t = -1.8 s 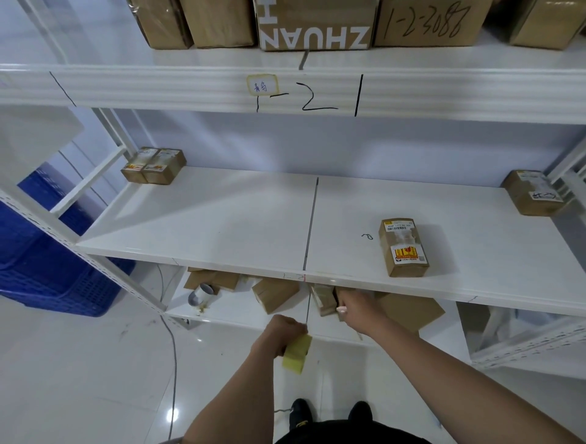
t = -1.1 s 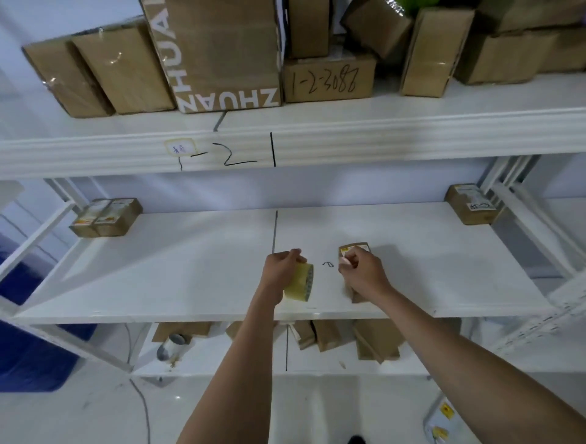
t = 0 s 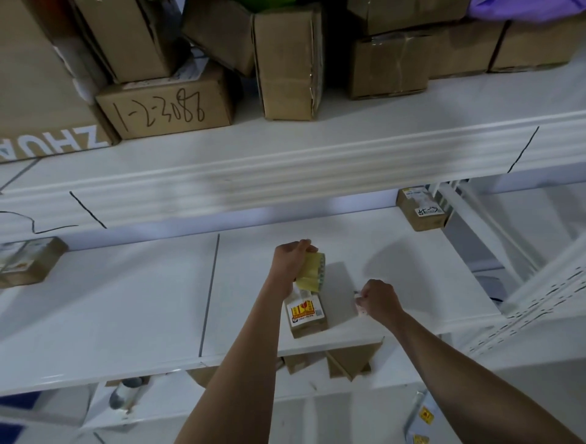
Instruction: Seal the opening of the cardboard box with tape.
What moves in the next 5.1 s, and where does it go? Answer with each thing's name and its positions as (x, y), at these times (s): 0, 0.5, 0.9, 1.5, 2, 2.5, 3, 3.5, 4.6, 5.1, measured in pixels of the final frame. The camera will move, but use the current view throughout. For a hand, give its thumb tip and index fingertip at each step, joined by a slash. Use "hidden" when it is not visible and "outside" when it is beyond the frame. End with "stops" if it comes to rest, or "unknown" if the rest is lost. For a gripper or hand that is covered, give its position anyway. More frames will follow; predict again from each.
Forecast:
yellowish roll of clear tape: (311, 272) (275, 291) (214, 332) (170, 391) (172, 396) (176, 395) (176, 394) (175, 392) (170, 384) (170, 384)
left hand: (308, 242)/(316, 252) (269, 265)/(283, 271) (214, 319)/(219, 309) (166, 382)/(168, 377) (171, 377)/(168, 379) (175, 375)/(173, 376) (175, 377)/(174, 380) (171, 374)/(163, 384) (210, 381)/(214, 385) (214, 367)/(214, 374)
right hand: (359, 300)/(366, 302) (275, 256)/(279, 265) (217, 297)/(213, 303) (170, 354)/(165, 360) (170, 352)/(169, 351) (174, 353)/(172, 353) (176, 350)/(176, 339) (201, 326)/(198, 335) (218, 381)/(229, 374) (230, 373)/(226, 372)

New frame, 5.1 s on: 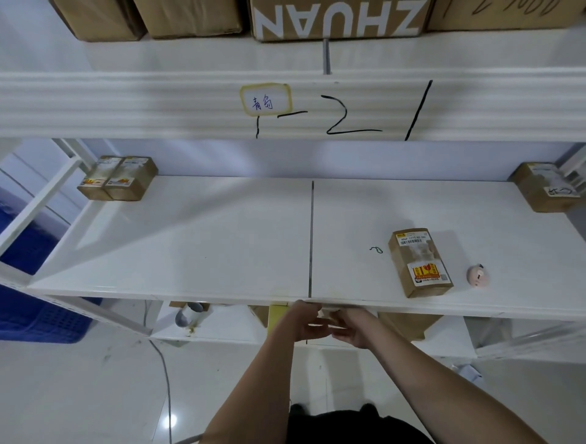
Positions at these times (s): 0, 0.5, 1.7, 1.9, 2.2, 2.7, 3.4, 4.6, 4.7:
left hand: (325, 310)/(324, 316) (312, 285)/(313, 292) (310, 289)/(315, 294) (318, 263)/(325, 286) (353, 234)/(366, 256) (424, 266)/(422, 252) (408, 248)/(407, 243) (352, 226)/(347, 229) (350, 222)/(344, 225)
right hand: (333, 317)/(327, 316) (346, 319)/(336, 320) (350, 296)/(348, 298) (356, 263)/(357, 265) (376, 270)/(378, 270) (403, 251)/(430, 257) (420, 251)/(444, 247) (403, 257)/(401, 255) (402, 259)/(401, 258)

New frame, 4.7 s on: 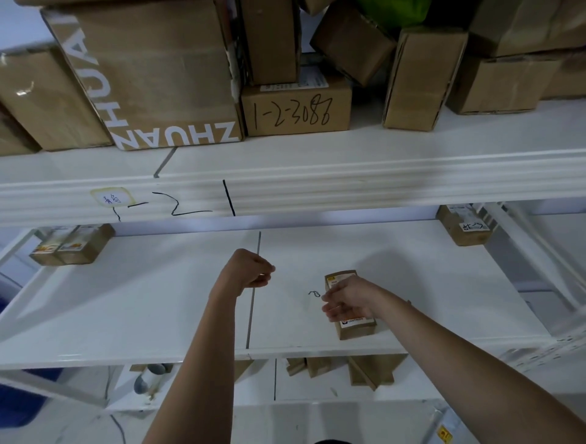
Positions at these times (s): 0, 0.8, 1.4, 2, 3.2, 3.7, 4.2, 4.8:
small cardboard box with shipping label: (351, 308) (335, 299) (341, 306) (329, 305) stops
left hand: (272, 271)/(268, 274) (268, 268)/(265, 268) (277, 267)/(274, 267) (273, 267)/(270, 268) (288, 268)/(287, 269) (300, 289)/(300, 289) (307, 297)/(300, 300) (306, 299)/(297, 300)
right hand: (323, 302)/(325, 301) (333, 293)/(346, 287) (332, 285)/(329, 276) (335, 301)/(343, 298) (328, 284)/(326, 280) (347, 288)/(347, 285) (351, 296)/(353, 296) (351, 298)/(353, 298)

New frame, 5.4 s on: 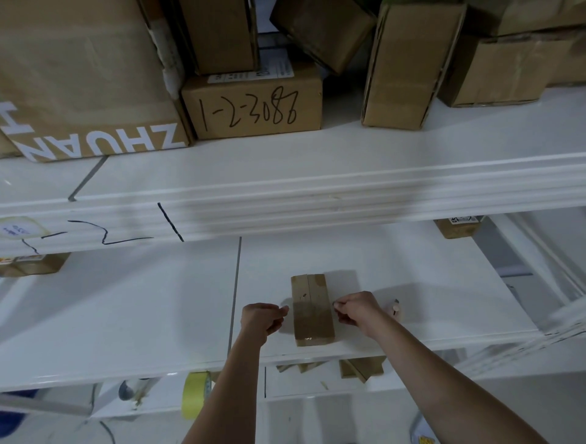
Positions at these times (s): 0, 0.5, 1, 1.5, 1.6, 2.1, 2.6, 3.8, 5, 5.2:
left hand: (289, 311)/(281, 312) (293, 315)/(287, 314) (293, 318)/(293, 318) (285, 307)/(287, 311) (287, 303)/(289, 309) (288, 311)/(285, 312) (295, 295)/(298, 299) (303, 303)/(295, 305) (310, 309)/(294, 311) (306, 309)/(292, 308)
right hand: (334, 307)/(333, 306) (330, 313)/(333, 313) (326, 312)/(326, 317) (336, 299)/(341, 306) (330, 297)/(337, 304) (318, 301)/(332, 303) (324, 295)/(331, 300) (322, 302)/(322, 306) (308, 305)/(329, 307) (313, 304)/(329, 306)

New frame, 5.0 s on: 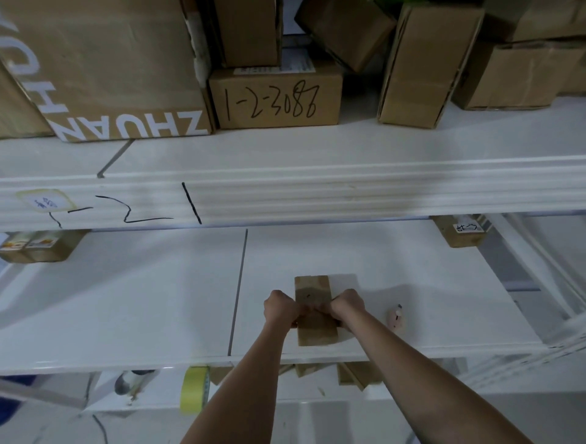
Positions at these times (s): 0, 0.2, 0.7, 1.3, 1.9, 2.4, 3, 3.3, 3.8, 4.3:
small cardboard box with shipping label: (315, 310) (315, 310) (315, 310) (316, 310) (317, 309) (314, 282) (318, 284) (314, 285) (318, 283) (319, 277)
left hand: (312, 309)/(296, 310) (308, 309)/(295, 307) (311, 317)/(293, 312) (303, 304)/(292, 307) (312, 307)/(301, 312) (304, 263)/(304, 279) (310, 257)/(311, 279) (290, 258)/(310, 269) (318, 289)/(314, 277) (314, 257)/(316, 270)
right hand: (310, 305)/(331, 308) (316, 304)/(332, 307) (316, 313)/(330, 302) (319, 302)/(332, 305) (315, 303)/(329, 307) (328, 260)/(320, 275) (322, 258)/(322, 291) (331, 254)/(314, 275) (315, 280)/(315, 276) (324, 254)/(323, 273)

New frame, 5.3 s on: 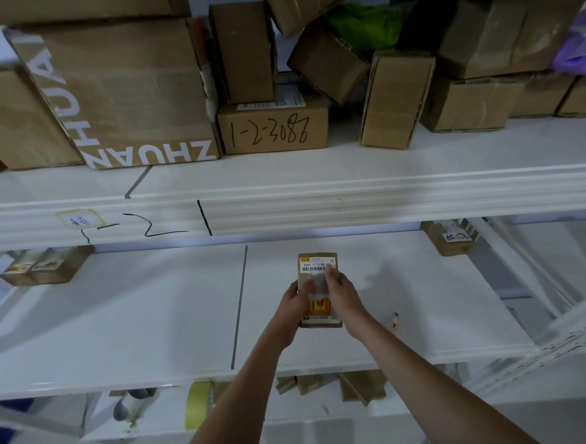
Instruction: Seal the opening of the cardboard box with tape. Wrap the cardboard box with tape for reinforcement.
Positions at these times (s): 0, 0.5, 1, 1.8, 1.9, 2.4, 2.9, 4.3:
small cardboard box with shipping label: (320, 289) (317, 297) (326, 305) (318, 325) (319, 324) (319, 325) (320, 326) (308, 331)
yellowish roll of clear tape: (199, 405) (199, 405) (199, 405) (199, 405) (199, 405) (199, 405) (199, 405) (187, 411)
left hand: (311, 278)/(319, 279) (306, 280)/(310, 293) (323, 298)/(314, 293) (309, 323)/(301, 316) (309, 323)/(302, 314) (311, 323)/(300, 314) (290, 311)/(283, 303) (190, 403)/(191, 393)
right hand: (328, 264)/(318, 273) (323, 278)/(321, 281) (330, 277)/(337, 287) (325, 310)/(326, 322) (323, 313)/(325, 322) (326, 311)/(330, 324) (325, 300)/(334, 290) (211, 380)/(215, 387)

